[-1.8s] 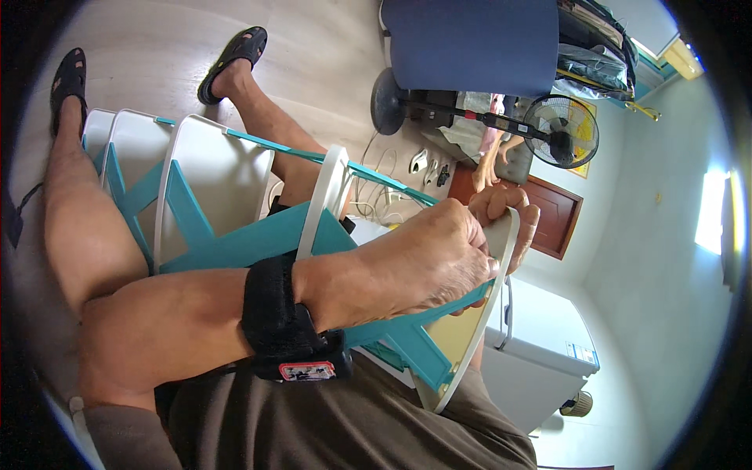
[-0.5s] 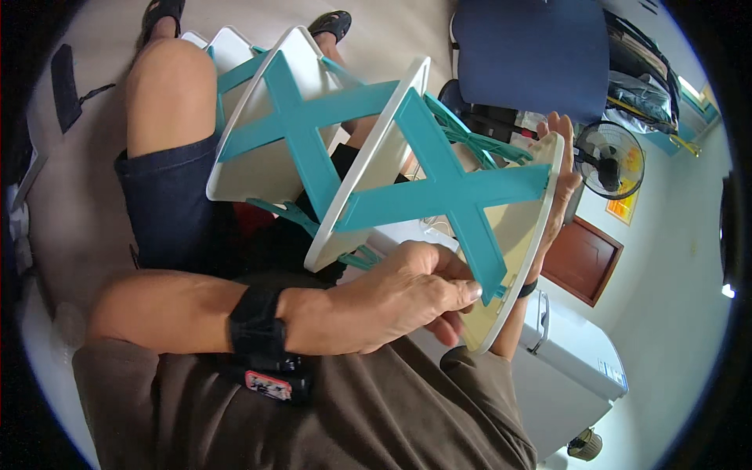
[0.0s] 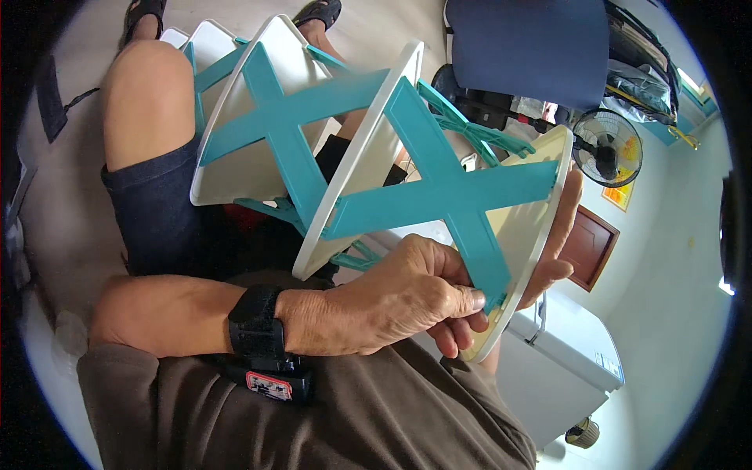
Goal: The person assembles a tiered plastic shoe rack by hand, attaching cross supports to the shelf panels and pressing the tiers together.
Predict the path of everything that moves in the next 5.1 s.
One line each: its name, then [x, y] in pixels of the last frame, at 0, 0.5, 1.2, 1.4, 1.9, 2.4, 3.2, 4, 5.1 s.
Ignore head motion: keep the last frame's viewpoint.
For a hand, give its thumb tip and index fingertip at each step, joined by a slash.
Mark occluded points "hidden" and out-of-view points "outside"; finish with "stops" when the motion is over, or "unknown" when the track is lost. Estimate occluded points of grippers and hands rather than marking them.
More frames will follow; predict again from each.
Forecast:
white and teal tiered plastic shoe rack: [353, 164] [350, 161] [353, 160] [356, 158] [356, 159] [354, 144] [375, 120] [363, 112] [265, 128]
left hand: [492, 292]/[485, 306] [491, 291]/[485, 308] [492, 291]/[483, 311] [491, 291]/[483, 310] [492, 293]/[485, 309] [481, 292]/[471, 311] [521, 170]/[492, 166] [503, 168]/[472, 169] unknown
right hand: [570, 279]/[574, 170] [555, 257]/[550, 182] [533, 238]/[562, 209] [538, 233]/[563, 214] [535, 232]/[555, 224] [561, 257]/[578, 202] [584, 123]/[529, 118] [578, 131]/[533, 102] [346, 60]/[372, 16]

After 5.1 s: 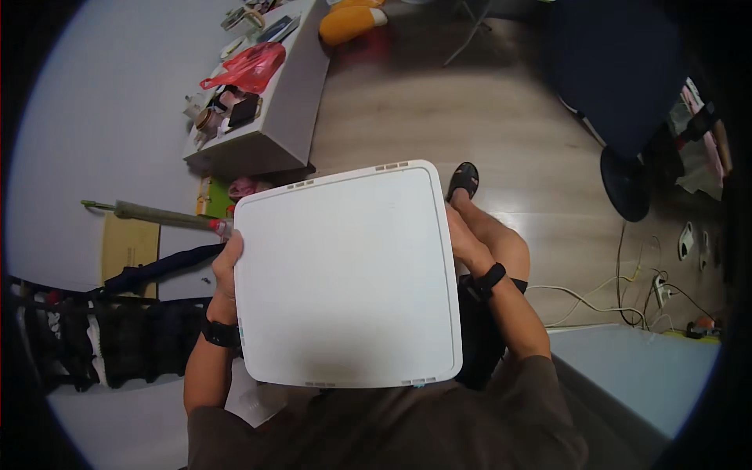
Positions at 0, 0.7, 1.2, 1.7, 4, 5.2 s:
white and teal tiered plastic shoe rack: [349, 276] [359, 263] [350, 277] [388, 270] [379, 255] [404, 213]
left hand: [232, 223]/[267, 213] [294, 170]/[311, 151] [311, 189]/[346, 157] [380, 202]/[377, 197] [395, 200]/[401, 186] [370, 189]/[361, 209]
right hand: [411, 227]/[411, 191] [446, 240]/[452, 225] [416, 321]/[426, 308] [419, 266]/[413, 236] [394, 260]/[379, 235] [391, 265]/[370, 223]

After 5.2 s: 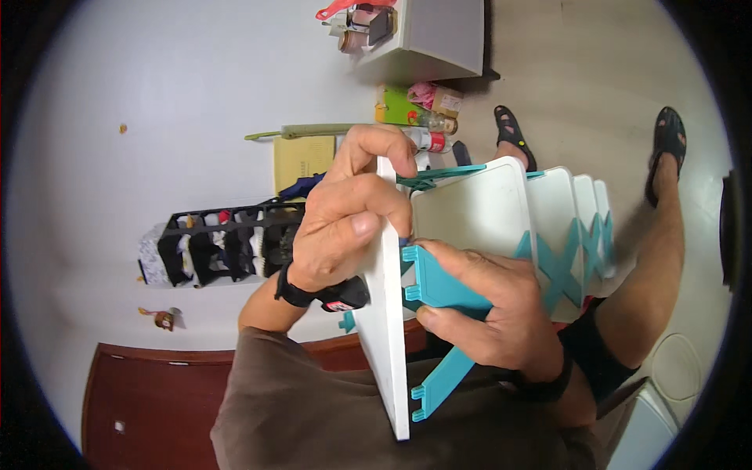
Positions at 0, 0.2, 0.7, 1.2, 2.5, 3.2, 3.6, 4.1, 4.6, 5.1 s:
white and teal tiered plastic shoe rack: [482, 241] [490, 246] [500, 247] [498, 245] [474, 294] [432, 305] [418, 291] [381, 287] [396, 281] [400, 278]
left hand: [369, 232]/[401, 229] [373, 237]/[402, 236] [369, 242]/[399, 238] [362, 245]/[396, 240] [378, 197]/[428, 151] [368, 405]/[380, 274] [400, 375]/[420, 348] [382, 348]/[363, 324] [381, 347]/[374, 314] [373, 306]/[353, 277]
right hand: [429, 310]/[425, 243] [428, 315]/[425, 244] [424, 319]/[424, 248] [422, 319]/[421, 251] [487, 329]/[483, 229] [470, 308]/[448, 282] [469, 303]/[442, 289] [410, 306]/[392, 292] [412, 319]/[393, 298] [378, 302]/[377, 272]

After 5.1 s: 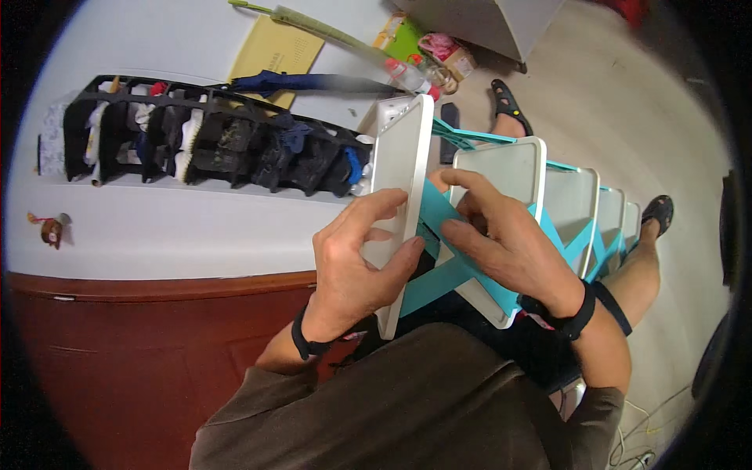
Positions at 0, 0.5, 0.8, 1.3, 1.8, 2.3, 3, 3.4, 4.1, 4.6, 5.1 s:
white and teal tiered plastic shoe rack: [493, 206] [509, 210] [504, 208] [496, 207] stops
left hand: [419, 240]/[401, 190] [392, 234]/[383, 192] [389, 240]/[375, 196] [384, 250]/[371, 204] [386, 251]/[371, 207] [386, 251]/[371, 208] [385, 260]/[371, 210] [388, 253]/[373, 213] [382, 254]/[372, 211] [386, 251]/[369, 210] [394, 259]/[380, 211]
right hand: [450, 234]/[448, 190] [423, 219]/[429, 215] [421, 223]/[429, 218] [424, 229]/[436, 222] [426, 234]/[438, 225] [426, 235]/[437, 225] [421, 239]/[437, 230] [418, 246]/[432, 233] [411, 249]/[422, 231] [414, 242]/[428, 227] [419, 252]/[427, 232]

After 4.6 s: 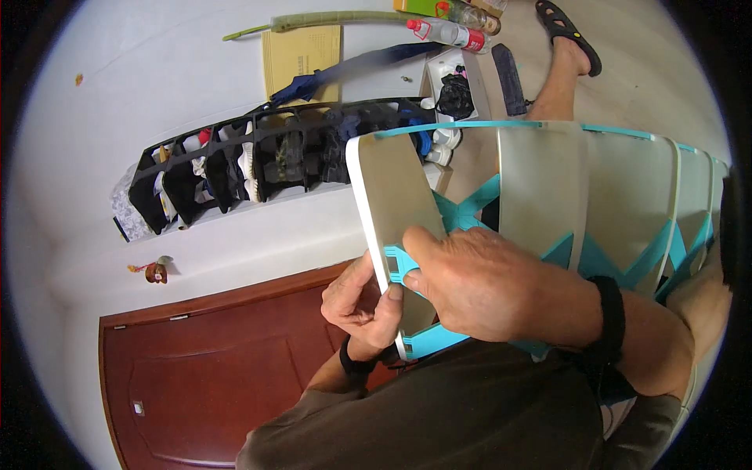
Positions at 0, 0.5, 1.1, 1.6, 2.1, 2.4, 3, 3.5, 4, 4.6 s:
white and teal tiered plastic shoe rack: [526, 221] [527, 220] [518, 252] [531, 261] [528, 250] [528, 250] [526, 248] [524, 255] [519, 260] [561, 180]
left hand: [398, 282]/[375, 243] [401, 293]/[383, 245] [389, 321]/[368, 251] [423, 331]/[393, 290] [399, 337]/[385, 288] [395, 340]/[386, 291] [398, 340]/[385, 289] [431, 375]/[381, 285] [388, 327]/[382, 262] [457, 178]/[488, 142]
right hand: [417, 279]/[431, 261] [424, 287]/[429, 267] [447, 302]/[436, 263] [453, 337]/[440, 318] [452, 341]/[436, 324] [452, 343]/[436, 322] [447, 345]/[439, 319] [443, 338]/[436, 312] [454, 342]/[444, 315] [652, 317]/[676, 291]

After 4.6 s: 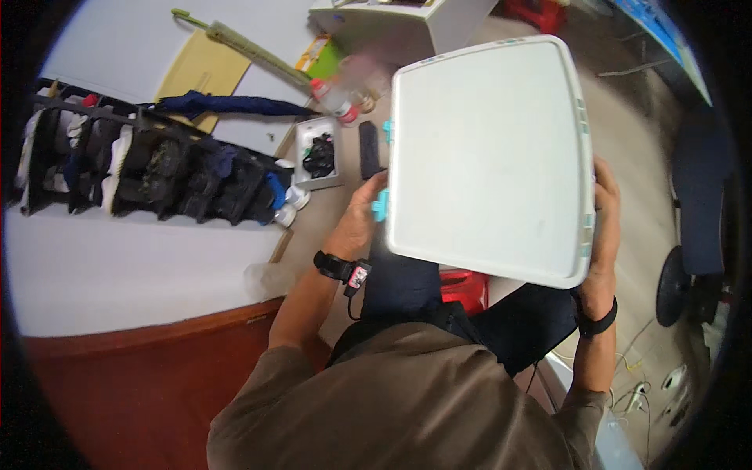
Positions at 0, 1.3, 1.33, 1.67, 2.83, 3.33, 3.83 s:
white and teal tiered plastic shoe rack: [488, 164] [548, 146] [544, 149] [514, 183] [526, 195] [573, 208] [592, 210]
left hand: [378, 188]/[394, 169] [592, 238]/[588, 229] [593, 243]/[589, 234] [587, 290]/[583, 279] [602, 102]/[578, 81] [617, 147]/[593, 145] [627, 147]/[603, 148]
right hand: [572, 204]/[580, 176] [578, 230]/[604, 206] [578, 230]/[607, 206] [590, 219]/[585, 185] [604, 157]/[582, 150] [611, 173]/[577, 161] [611, 175]/[580, 173]

